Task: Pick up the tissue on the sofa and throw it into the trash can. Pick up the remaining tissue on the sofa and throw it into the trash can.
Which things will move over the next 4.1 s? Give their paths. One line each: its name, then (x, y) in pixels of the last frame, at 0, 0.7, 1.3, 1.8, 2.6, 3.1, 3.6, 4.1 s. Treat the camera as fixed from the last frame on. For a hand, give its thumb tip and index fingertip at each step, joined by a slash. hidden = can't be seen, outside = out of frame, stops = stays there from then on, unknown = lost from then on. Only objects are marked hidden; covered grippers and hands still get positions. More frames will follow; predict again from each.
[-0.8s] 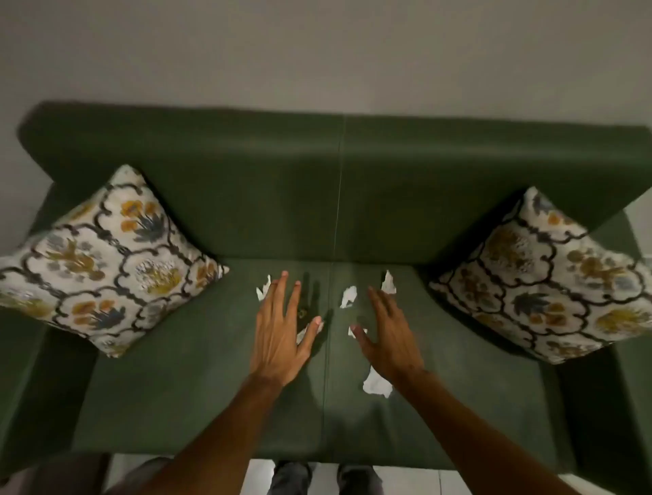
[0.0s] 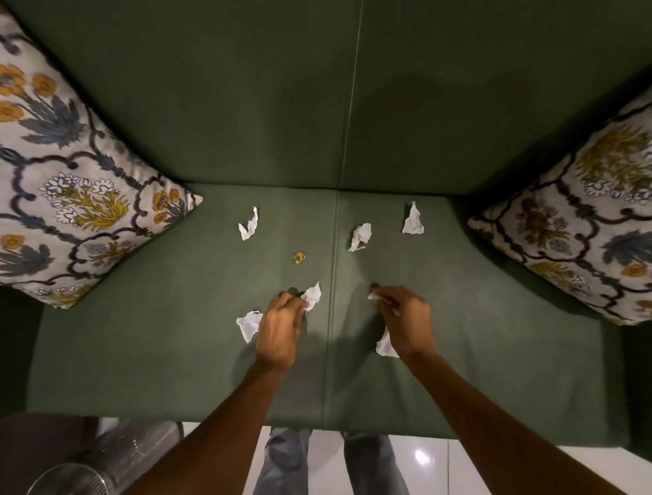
crumpled white tissues: (311, 297) (278, 334) (179, 401) hidden hidden hidden hidden hidden
crumpled white tissues: (385, 345) (379, 337) (210, 399) outside hidden hidden hidden hidden
twisted white tissue: (249, 226) (249, 226) (249, 226) (249, 226) (249, 226) (249, 226) (249, 226) (279, 252)
left hand: (297, 311)/(304, 307) (266, 355)/(273, 345) (170, 418)/(169, 408) outside outside (114, 413)/(105, 386) (246, 269)/(243, 236) (275, 262)/(284, 258)
right hand: (383, 304)/(374, 299) (377, 344)/(376, 343) (206, 400)/(209, 388) outside outside (197, 388)/(189, 365) (296, 284)/(289, 252) (341, 274)/(340, 262)

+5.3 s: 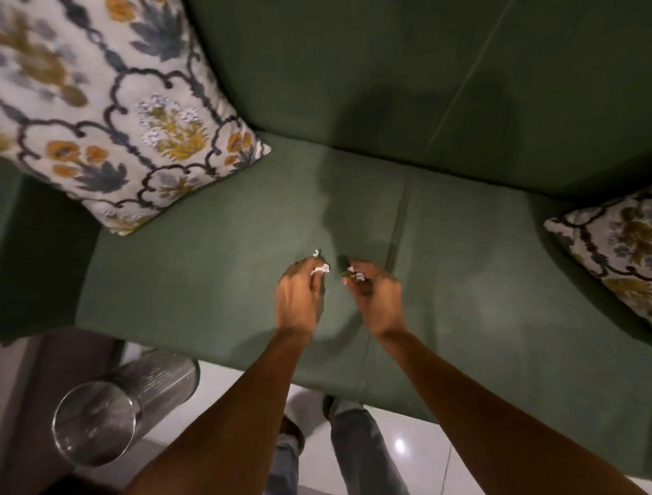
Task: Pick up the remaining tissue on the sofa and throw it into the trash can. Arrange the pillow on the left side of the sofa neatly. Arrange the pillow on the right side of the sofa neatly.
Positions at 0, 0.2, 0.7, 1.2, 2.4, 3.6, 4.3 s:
twisted white tissue: (321, 266) (260, 297) (87, 418) hidden hidden hidden hidden
crumpled white tissues: (356, 274) (304, 299) (148, 395) (73, 426) hidden hidden hidden
floral patterned pillow: (117, 107) (117, 107) (117, 107) (117, 107) (130, 89) (240, 108) (240, 108)
floral patterned pillow: (614, 245) (614, 245) (614, 245) (614, 245) (614, 245) (614, 245) outside
left hand: (317, 272)/(320, 266) (256, 304)/(261, 298) (90, 422)/(92, 417) (61, 452)/(54, 439) (39, 189)/(51, 208) (237, 196)/(259, 234) outside/(630, 206)
right hand: (346, 278)/(349, 265) (296, 306)/(295, 297) (131, 402)/(131, 394) (99, 447)/(87, 421) (137, 176)/(213, 122) (319, 195)/(392, 172) outside

